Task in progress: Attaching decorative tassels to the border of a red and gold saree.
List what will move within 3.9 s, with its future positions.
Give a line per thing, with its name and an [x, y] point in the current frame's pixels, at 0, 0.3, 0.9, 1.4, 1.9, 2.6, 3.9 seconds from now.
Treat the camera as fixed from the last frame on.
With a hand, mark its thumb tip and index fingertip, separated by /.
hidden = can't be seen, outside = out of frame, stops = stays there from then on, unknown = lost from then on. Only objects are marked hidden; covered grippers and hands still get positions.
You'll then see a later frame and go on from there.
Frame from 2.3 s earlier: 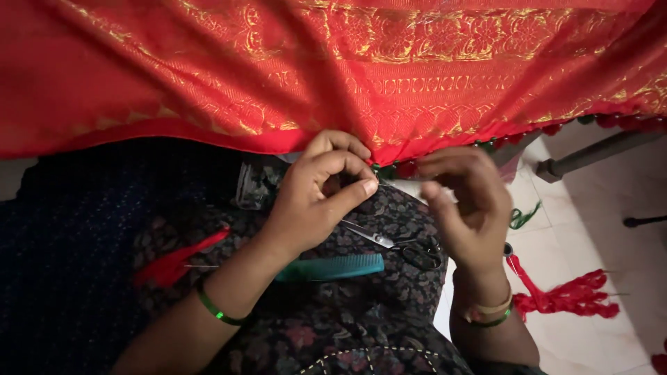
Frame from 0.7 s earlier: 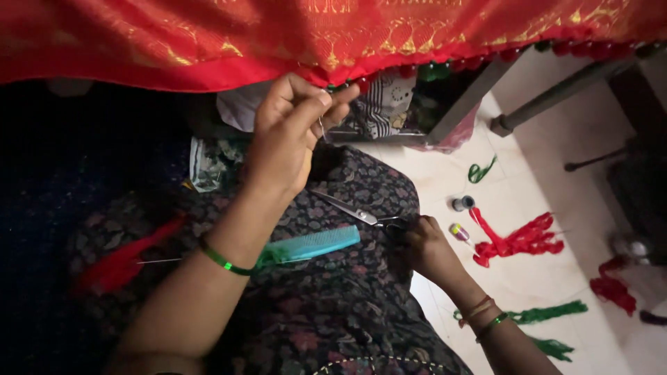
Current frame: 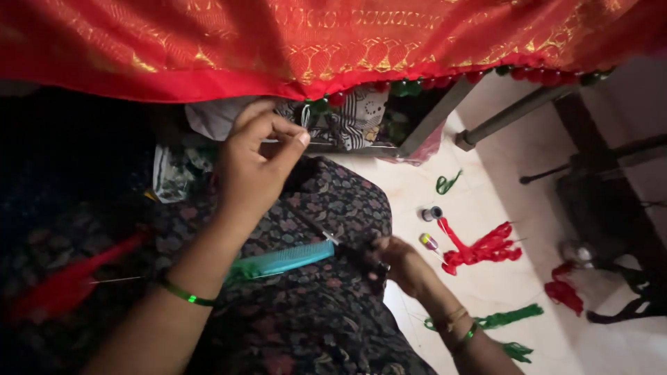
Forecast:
black-handled steel scissors: [336, 242] [350, 253] [363, 193] [398, 171] [381, 131] [380, 191] [326, 246]
red and gold saree: [297, 44] [292, 32] [262, 22] [274, 13] [268, 12] [268, 12] [282, 21]
left hand: [303, 134]/[296, 135] [302, 129]/[293, 129] [272, 127]/[266, 131] [294, 92]/[301, 85] [292, 118]/[300, 122] [266, 142]/[273, 146] [314, 100]/[324, 89]
right hand: [390, 238]/[380, 241] [379, 289]/[364, 280] [397, 240]/[393, 233] [425, 229]/[431, 208] [402, 181]/[408, 140] [401, 224]/[406, 211] [440, 167]/[454, 149]

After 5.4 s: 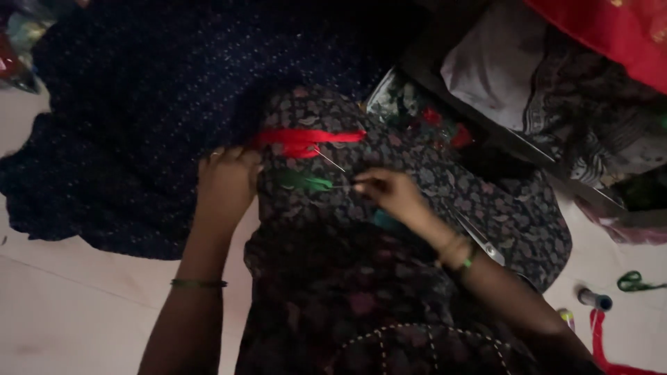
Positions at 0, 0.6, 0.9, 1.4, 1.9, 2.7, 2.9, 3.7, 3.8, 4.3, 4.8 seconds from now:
blue plastic comb: [386, 221] [386, 221] [400, 245] [557, 201] [434, 262] [485, 254] [548, 280] [510, 264] [537, 274] [504, 255] [508, 255]
long red thread bundle with needle: [311, 136] [289, 143] [288, 139] [312, 72] [404, 78] [506, 257] [493, 259] [481, 252] [479, 253] [469, 243] [472, 249]
green thread bundle with needle: [306, 182] [321, 189] stops
left hand: [260, 173]/[252, 169] [369, 144]/[361, 142] [358, 147]/[363, 129] [358, 34]/[358, 37] [476, 48]/[480, 48] [477, 239]/[480, 244] [451, 230]/[451, 237] [432, 219]/[431, 225] [432, 220]/[431, 227] [420, 213]/[421, 218] [421, 217]/[420, 222]
right hand: [356, 186]/[356, 180] [514, 226]/[515, 224] [478, 257]/[478, 248] [561, 251]/[568, 239] [497, 290]/[503, 288] [545, 313]/[552, 308] [568, 308]/[576, 312] [570, 319]/[591, 312] [557, 311]/[574, 304] [549, 309]/[559, 304] [553, 303]/[571, 300]

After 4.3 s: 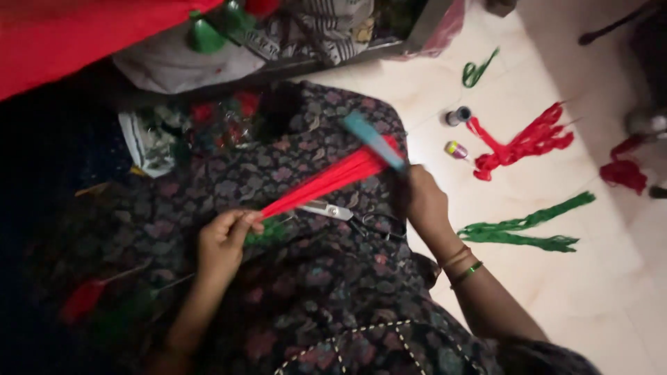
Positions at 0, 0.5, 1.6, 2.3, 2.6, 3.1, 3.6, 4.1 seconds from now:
blue plastic comb: [378, 145] [380, 143] [350, 170] [406, 146] [350, 190] [402, 151] [405, 162] [381, 162]
right hand: [411, 179]/[413, 168] [408, 173]/[416, 159] [410, 187]/[411, 167] [426, 181]/[425, 168] [405, 211]/[402, 193] [437, 192]/[440, 171] [426, 189]/[429, 177] [425, 185]/[427, 177]

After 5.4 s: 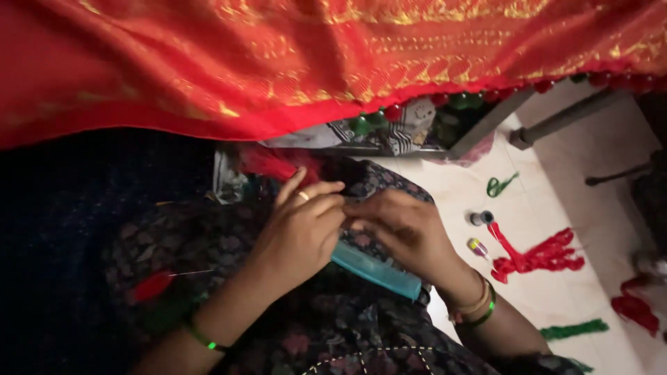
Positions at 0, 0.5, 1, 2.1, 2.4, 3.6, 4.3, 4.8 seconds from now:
long red thread bundle with needle: [287, 169] [472, 173] hidden hidden hidden [335, 183] [349, 147] [414, 55]
red and gold saree: [323, 60] [323, 60] [323, 60] [293, 83] [294, 85] [290, 61] [296, 53] [293, 48]
left hand: [338, 224]/[341, 220] [358, 218]/[355, 219] [343, 212]/[335, 175] [329, 189]/[334, 178] [331, 189]/[332, 180] [334, 161]/[353, 161] [334, 137]/[346, 126] [321, 134]/[332, 125]
right hand: [360, 230]/[353, 205] [611, 106]/[611, 98] [647, 157]/[642, 144] [362, 185]/[356, 180] [353, 187]/[348, 185] [380, 134]/[394, 135] [406, 95]/[422, 90] unknown

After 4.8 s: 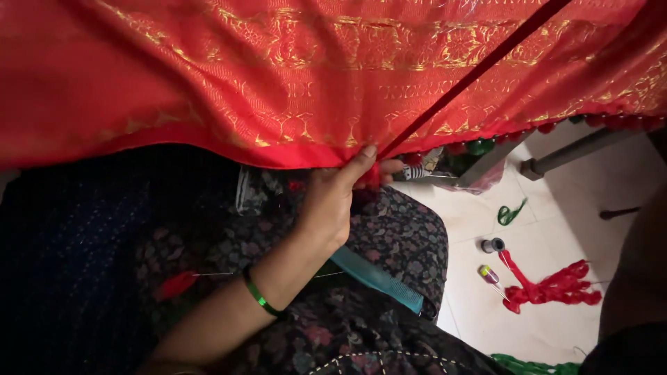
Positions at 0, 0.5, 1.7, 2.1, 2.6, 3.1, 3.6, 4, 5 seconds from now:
blue plastic comb: [375, 279] [375, 279] [375, 279] [375, 279] [375, 279] [370, 281] [397, 250] [437, 216] [413, 244]
long red thread bundle with needle: [459, 86] [461, 253] [392, 196] [384, 195] [370, 213] [351, 196] [355, 188] [359, 184] [355, 196]
red and gold saree: [349, 75] [386, 95] [322, 38] [295, 46] [332, 90] [376, 129] [367, 100] [359, 84] [356, 87]
left hand: [368, 150]/[377, 143] [390, 186]/[398, 176] unknown

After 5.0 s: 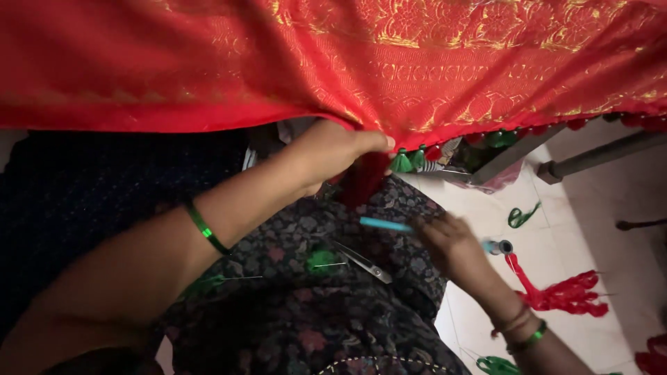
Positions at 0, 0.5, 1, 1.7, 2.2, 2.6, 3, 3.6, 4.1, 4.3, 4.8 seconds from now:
black-handled steel scissors: [380, 275] [379, 276] [423, 296] [474, 217] [475, 234] [406, 276] [401, 282] stops
blue plastic comb: [422, 231] [410, 261] stops
long red thread bundle with needle: [364, 179] [333, 189] [328, 188] [317, 191] [327, 184] [365, 190] [372, 159] [394, 186] [383, 191] stops
red and gold saree: [370, 65] [368, 69] [367, 71] [371, 69] [367, 63] [377, 63] [360, 45] [391, 58] [381, 52] [366, 54] [363, 67]
left hand: [386, 143]/[386, 145] [394, 151]/[390, 127] [398, 164]/[394, 134] [394, 166]/[386, 156] [397, 152]/[393, 145] [389, 151]/[392, 145] [373, 169]/[374, 168] [393, 181]/[400, 188] [394, 174]/[397, 162] [392, 169]/[392, 167] [375, 168]/[386, 169]
right hand: [429, 245]/[412, 225] [419, 319]/[405, 300] [459, 332]/[440, 306] [513, 281]/[505, 256] [502, 287]/[498, 265] [429, 315]/[426, 296] [394, 162]/[379, 154] [410, 192]/[394, 205] outside [548, 84]/[537, 95] [535, 219]/[512, 230]

